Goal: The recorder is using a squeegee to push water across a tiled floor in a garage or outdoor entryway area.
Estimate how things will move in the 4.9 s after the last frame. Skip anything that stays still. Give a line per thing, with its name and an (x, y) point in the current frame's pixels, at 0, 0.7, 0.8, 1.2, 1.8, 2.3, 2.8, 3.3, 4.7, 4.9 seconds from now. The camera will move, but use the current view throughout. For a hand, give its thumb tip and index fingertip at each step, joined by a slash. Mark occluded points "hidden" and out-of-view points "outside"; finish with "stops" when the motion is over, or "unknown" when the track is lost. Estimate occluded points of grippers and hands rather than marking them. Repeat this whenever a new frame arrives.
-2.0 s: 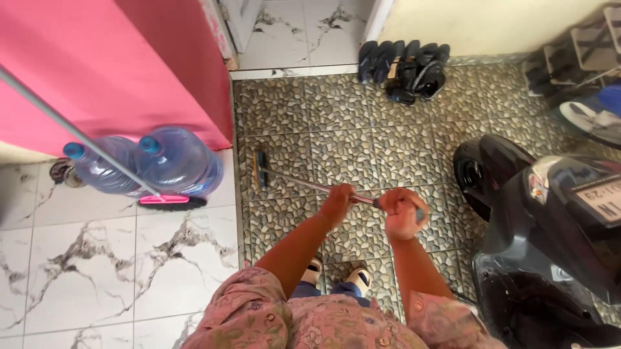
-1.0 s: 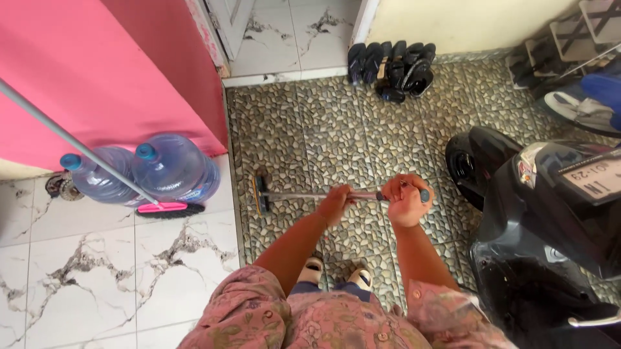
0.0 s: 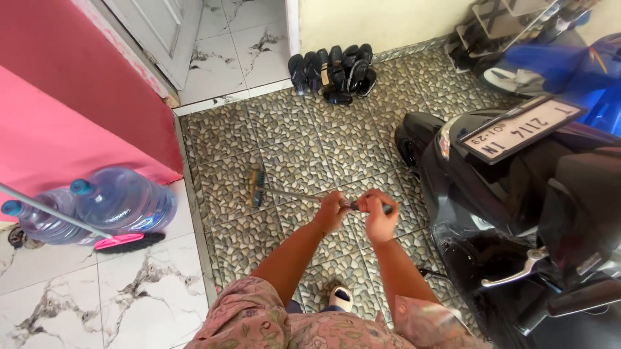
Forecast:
long-handled floor squeegee brush: (303, 196) (342, 190) (353, 193) (360, 175) (390, 195) (353, 195) (421, 221) (404, 250) (320, 279) (315, 279)
left hand: (350, 208)/(343, 202) (378, 209)/(377, 202) (390, 208)/(388, 202) (383, 203)/(386, 197) (422, 225)/(418, 217) (376, 220)/(376, 217) (436, 250)/(432, 245) (428, 265)/(422, 260) (359, 278)/(356, 270) (362, 275)/(356, 270)
right hand: (371, 195)/(366, 197) (413, 207)/(407, 217) (425, 203)/(421, 207) (419, 212)/(413, 220) (461, 228)/(455, 234) (413, 239)/(412, 232) (470, 276)/(463, 277) (487, 307)/(482, 313) (398, 326)/(393, 333) (398, 310)/(400, 320)

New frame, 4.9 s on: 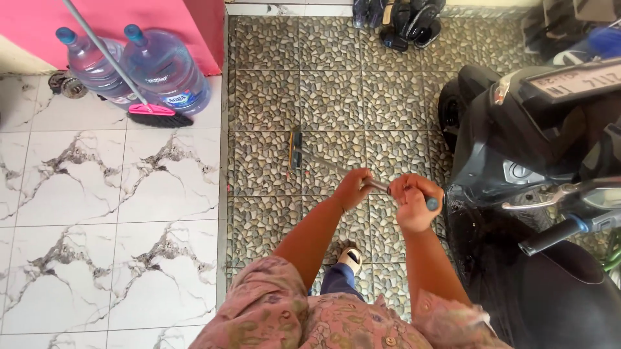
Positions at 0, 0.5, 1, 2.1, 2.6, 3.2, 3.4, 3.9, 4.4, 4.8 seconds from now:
long-handled floor squeegee brush: (334, 167) (301, 164) (269, 191) (256, 156) (255, 168) (267, 171) (272, 175) (299, 202) (343, 222) (358, 228)
left hand: (373, 189)/(370, 181) (347, 179)/(345, 175) (313, 192)/(310, 189) (296, 176)/(295, 171) (302, 179)/(297, 172) (303, 189)/(301, 184) (313, 191)/(310, 184) (333, 207)/(329, 202) (368, 224)/(367, 217) (379, 226)/(378, 220)
right hand: (410, 189)/(408, 198) (379, 182)/(377, 188) (354, 192)/(355, 198) (305, 197)/(312, 201) (317, 179)/(321, 184) (324, 208)/(327, 212) (341, 205)/(345, 209) (367, 225)/(367, 228) (418, 246)/(425, 258) (448, 258)/(454, 271)

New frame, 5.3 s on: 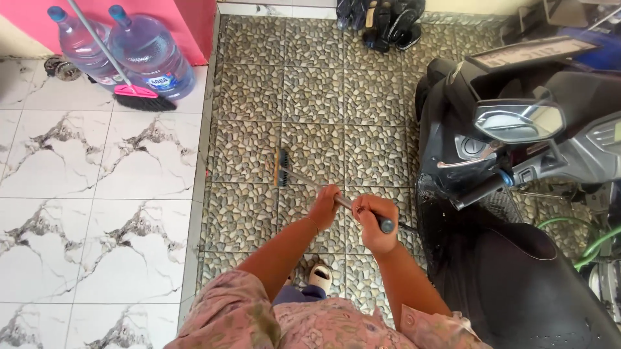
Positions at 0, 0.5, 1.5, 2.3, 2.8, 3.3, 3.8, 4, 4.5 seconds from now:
long-handled floor squeegee brush: (310, 184) (315, 190) (302, 182) (272, 197) (303, 206) (312, 193) (357, 220) (360, 214) (386, 221)
left hand: (338, 205)/(338, 196) (344, 204)/(343, 197) (337, 206)/(335, 198) (320, 207)/(315, 202) (345, 218)/(343, 214) (340, 222)/(339, 219) (394, 252)/(390, 247) (387, 248)/(385, 242) (399, 252)/(401, 242)
right hand: (362, 211)/(370, 221) (366, 202)/(362, 202) (361, 190)/(356, 204) (358, 194)/(346, 191) (373, 225)/(365, 222) (356, 246)/(352, 245) (450, 287)/(423, 282) (428, 280)/(423, 277) (425, 266)/(417, 273)

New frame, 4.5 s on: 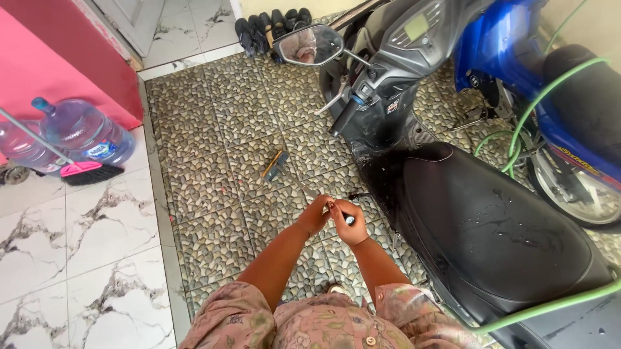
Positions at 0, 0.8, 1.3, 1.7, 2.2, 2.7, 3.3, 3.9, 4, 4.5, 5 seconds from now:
long-handled floor squeegee brush: (303, 187) (347, 204) (357, 208) (374, 211) (366, 201) (379, 216) (316, 239) (314, 240) (314, 230) (328, 230) (363, 248)
left hand: (333, 213)/(332, 204) (381, 226)/(379, 224) (390, 230)/(394, 221) (396, 239)/(399, 226) (391, 237)/(395, 231) (418, 238)/(413, 229) (353, 252)/(351, 244) (339, 261)/(340, 258) (336, 254)/(339, 252) (353, 253)/(352, 245) (395, 265)/(393, 262)
right hand: (334, 206)/(332, 215) (393, 233)/(389, 236) (406, 231)/(399, 235) (408, 250)/(403, 247) (404, 252)/(398, 252) (438, 238)/(441, 249) (357, 267)/(363, 274) (336, 291)/(338, 295) (332, 287)/(334, 290) (351, 267)/(351, 271) (418, 294)/(416, 300)

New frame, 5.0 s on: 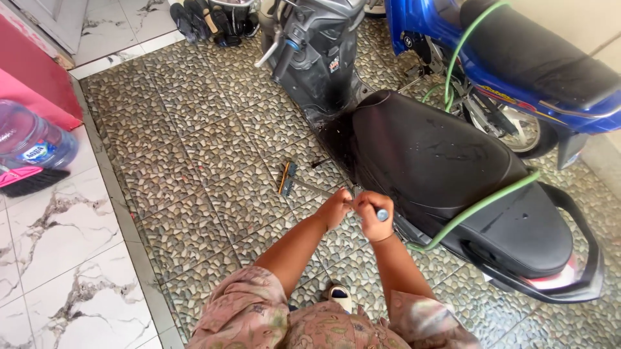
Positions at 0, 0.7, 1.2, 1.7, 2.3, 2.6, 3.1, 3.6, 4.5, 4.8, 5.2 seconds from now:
long-handled floor squeegee brush: (316, 189) (343, 198) (320, 206) (266, 220) (222, 233) (205, 237) (183, 242) (156, 266) (157, 276) (154, 273) (163, 270)
left hand: (352, 206)/(350, 203) (364, 213)/(364, 210) (358, 221)/(354, 213) (312, 216)/(312, 221) (273, 234)/(267, 228) (258, 233)/(252, 226) (235, 235)/(228, 228) (220, 249)/(213, 244) (214, 255)/(206, 249) (213, 260)/(205, 253) (212, 255)/(207, 248)
right hand: (362, 207)/(361, 214) (383, 229)/(381, 230) (371, 232)/(381, 234) (325, 233)/(334, 237) (271, 248)/(279, 249) (253, 240)/(260, 241) (229, 242)/(236, 237) (213, 255)/(219, 253) (203, 257)/(212, 255) (204, 267)/(208, 267) (199, 266)/(206, 265)

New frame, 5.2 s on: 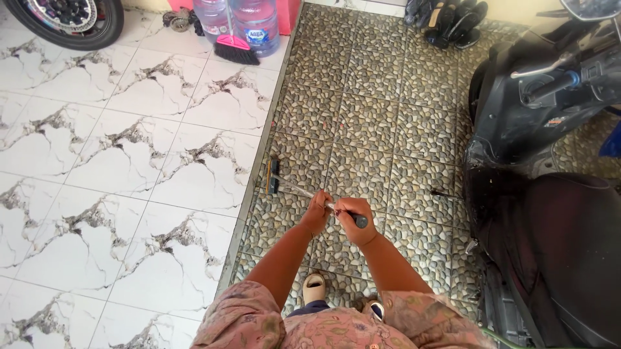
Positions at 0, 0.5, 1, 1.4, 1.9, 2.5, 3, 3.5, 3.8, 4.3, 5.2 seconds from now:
long-handled floor squeegee brush: (302, 192) (307, 198) (318, 187) (326, 179) (335, 177) (348, 185) (365, 186) (417, 209) (440, 206) (441, 211) (345, 222)
left hand: (329, 208)/(330, 200) (339, 212)/(338, 207) (358, 213)/(353, 210) (363, 208)/(361, 204) (375, 204)/(373, 196) (377, 210)/(380, 203) (385, 211)/(393, 206) (432, 226)/(437, 224) (454, 224)/(456, 211) (472, 226)/(474, 219) (394, 222)/(387, 211)
right hand: (342, 212)/(348, 217) (349, 210)/(355, 209) (356, 214)/(364, 228) (352, 203)/(361, 213) (367, 196)/(369, 205) (388, 202)/(390, 215) (407, 208)/(410, 218) (473, 229)/(464, 243) (488, 217)/(483, 222) (515, 219)/(508, 229) (420, 216)/(416, 216)

